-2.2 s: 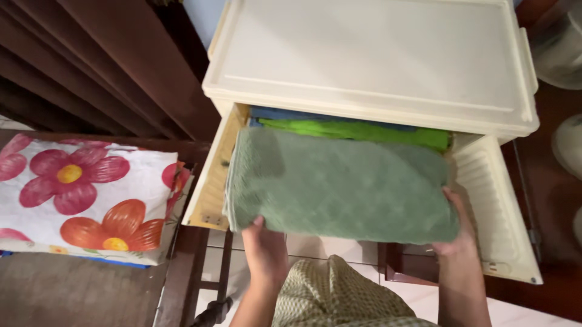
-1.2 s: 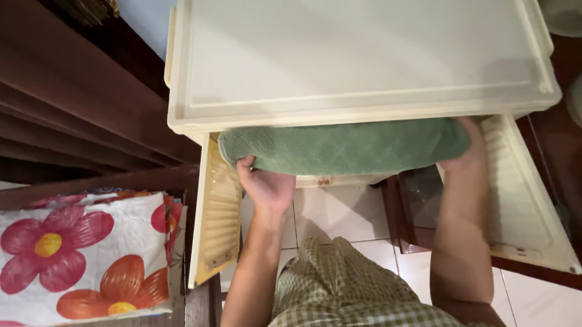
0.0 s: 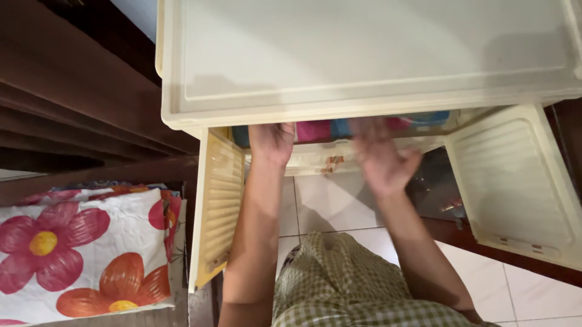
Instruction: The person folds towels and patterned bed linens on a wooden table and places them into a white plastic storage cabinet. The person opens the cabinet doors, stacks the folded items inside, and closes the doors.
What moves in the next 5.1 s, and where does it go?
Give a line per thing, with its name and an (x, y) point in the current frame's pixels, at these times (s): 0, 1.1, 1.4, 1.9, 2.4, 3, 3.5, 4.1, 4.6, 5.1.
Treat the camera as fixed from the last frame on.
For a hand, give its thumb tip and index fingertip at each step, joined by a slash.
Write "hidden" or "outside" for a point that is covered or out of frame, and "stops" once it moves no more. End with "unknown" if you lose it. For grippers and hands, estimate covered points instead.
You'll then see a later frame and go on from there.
sage green folded towel: hidden hidden (385, 120) hidden hidden hidden (388, 123) (368, 118) (366, 118) hidden
left hand: (258, 99)/(271, 93) (305, 141)/(297, 116) (293, 124)/(272, 105) (272, 107)/(258, 97) (262, 116)/(252, 108) (292, 131)/(278, 113) (274, 130)/(271, 114) (277, 117)/(258, 101) (280, 129)/(259, 116) (278, 127)/(263, 105)
right hand: (415, 148)/(376, 106) (325, 89)/(315, 87) (426, 119)/(401, 101) (439, 77)/(441, 75) (432, 103)/(438, 93) (419, 126)/(454, 105) (430, 134)/(435, 132) (446, 106)/(443, 101) (452, 110)/(493, 96) (439, 94)/(450, 82)

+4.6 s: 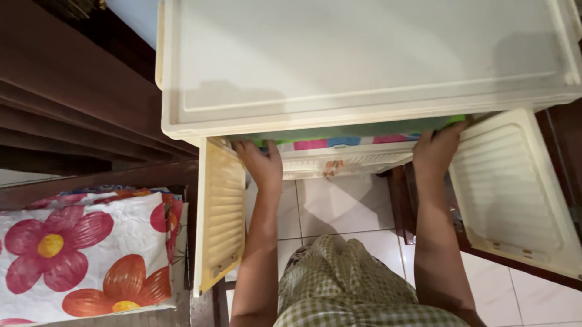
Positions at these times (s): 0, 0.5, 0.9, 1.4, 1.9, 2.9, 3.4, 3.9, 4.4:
sage green folded towel: (350, 131) hidden hidden hidden hidden hidden (299, 145) stops
cream plastic cabinet door: (298, 169) (298, 169) (298, 169) (298, 169) (298, 169) (269, 206) (255, 210) (247, 207) hidden
cream plastic cabinet door: (375, 162) (375, 162) (375, 162) (375, 162) (375, 162) (391, 189) (399, 184) (429, 184) (423, 185)
left hand: (269, 141)/(248, 129) (267, 140)/(250, 120) (273, 152)/(256, 132) (278, 247)/(279, 239) (323, 205)/(326, 179) (298, 258)/(289, 238) (290, 249)/(269, 231) (250, 239)/(242, 238) (244, 253)/(246, 246)
right hand: (440, 119)/(479, 104) (426, 103)/(437, 91) (411, 134)/(434, 116) (382, 217)/(379, 213) (334, 191)/(330, 173) (350, 256)/(357, 228) (364, 232)/(381, 212) (414, 219)/(429, 209) (338, 241)/(331, 236)

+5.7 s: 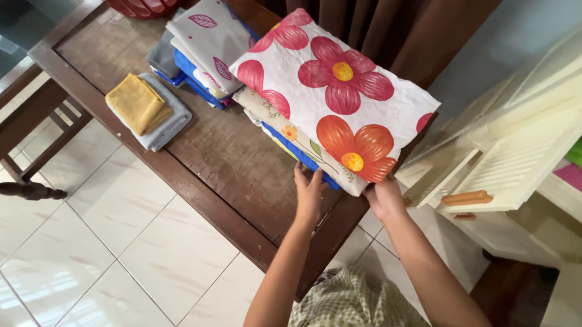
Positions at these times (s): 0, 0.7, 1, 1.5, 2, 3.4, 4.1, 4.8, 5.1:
white sheet with large pink and orange flowers: (336, 95) (338, 86) (340, 82) (367, 120) (252, 190) (306, 190) stops
cream sheet with small wildflower print: (296, 138) (297, 136) (300, 131) (300, 154) hidden (237, 207) (237, 207) (237, 207) hidden
blue and white folded linens: (298, 154) (298, 154) (298, 154) (298, 154) (298, 154) (342, 109) (333, 148) (376, 279) (479, 301)
left hand: (319, 168)/(303, 158) (314, 169)/(302, 161) (301, 161)/(315, 149) (288, 153)/(309, 143) (214, 217)/(223, 200) (353, 198)/(338, 173) (270, 202)/(283, 189) (328, 316)/(340, 285) outside/(428, 289)
right hand: (371, 163)/(368, 157) (383, 141)/(370, 140) (384, 139)/(370, 138) (405, 192)/(386, 176) (305, 248)/(300, 229) (360, 145)/(357, 142) (405, 205)/(380, 186) (496, 322)/(470, 282) outside/(539, 326)

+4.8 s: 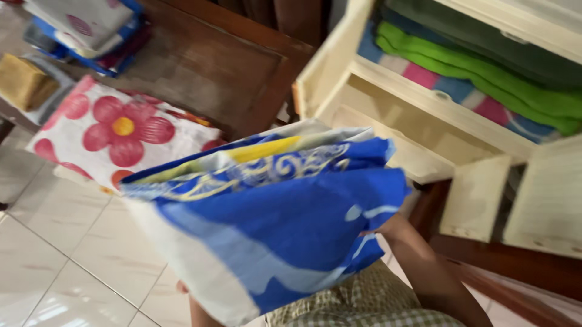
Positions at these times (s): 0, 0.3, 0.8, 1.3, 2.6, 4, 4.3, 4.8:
blue and white folded linens: (268, 223) (364, 216) (396, 196) (403, 145) hidden (384, 117) stops
left hand: (212, 261)/(231, 235) (280, 247)/(303, 215) (327, 182)/(344, 188) (329, 131)/(349, 134) (365, 103)/(352, 101) (347, 188)/(345, 178) (298, 176)/(303, 168) (163, 215)/(146, 210)
right hand: (354, 224)/(336, 200) (420, 244)/(409, 224) (430, 244)/(422, 242) (433, 186)/(430, 187) (433, 116)/(442, 113) (356, 184)/(357, 162) (323, 183)/(314, 171) (227, 187)/(223, 176)

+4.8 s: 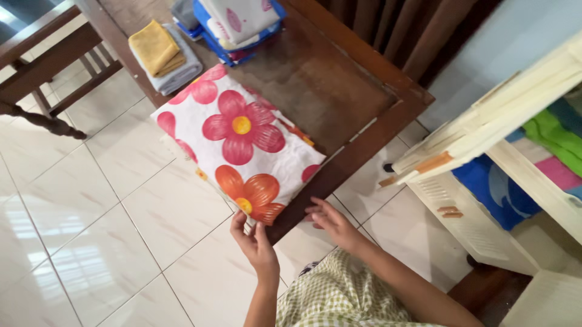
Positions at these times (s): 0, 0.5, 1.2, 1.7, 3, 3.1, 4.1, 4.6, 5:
white sheet with large pink and orange flowers: (238, 145) (242, 150) (254, 143) (276, 165) (434, 275) (442, 271) (518, 213) (513, 205) (511, 201)
left hand: (259, 226)/(246, 215) (257, 215)/(238, 200) (269, 195)/(255, 178) (197, 187)/(225, 165) (374, 244)/(377, 242) (384, 230)/(387, 233) (458, 157)/(474, 156) (451, 159)/(475, 164) (475, 150)/(480, 153)
right hand: (317, 215)/(314, 199) (295, 203)/(293, 196) (302, 177)/(293, 180) (329, 192)/(312, 192) (502, 308)/(489, 308) (516, 310)/(500, 308) (573, 262)/(568, 261) outside outside

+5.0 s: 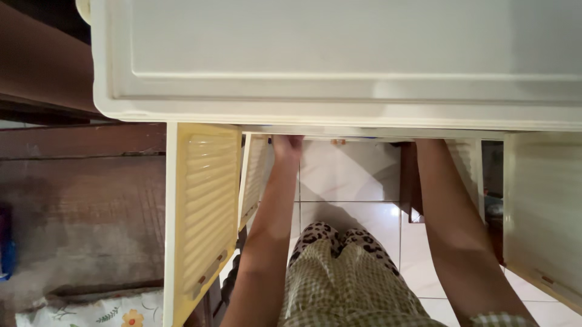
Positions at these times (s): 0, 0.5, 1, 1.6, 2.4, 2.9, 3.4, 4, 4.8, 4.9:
white sheet with large pink and orange flowers: (335, 139) (330, 137) (324, 134) stops
cream sheet with small wildflower print: (96, 311) (96, 311) (96, 311) (96, 311) (135, 266) (182, 249) (222, 246) (272, 248) (337, 193) (337, 186)
left hand: (277, 114)/(285, 111) (274, 119)/(280, 116) (273, 197)/(289, 188) (244, 290)/(247, 284) outside outside outside outside (270, 260)/(278, 238) (271, 233)/(287, 222)
right hand: (419, 88)/(412, 86) (403, 113)/(397, 124) (376, 183)/(372, 178) (301, 242)/(294, 239) outside outside/(182, 326) (235, 303)/(226, 297) (326, 276)/(306, 259) (414, 224)/(399, 221) (420, 224)/(405, 218)

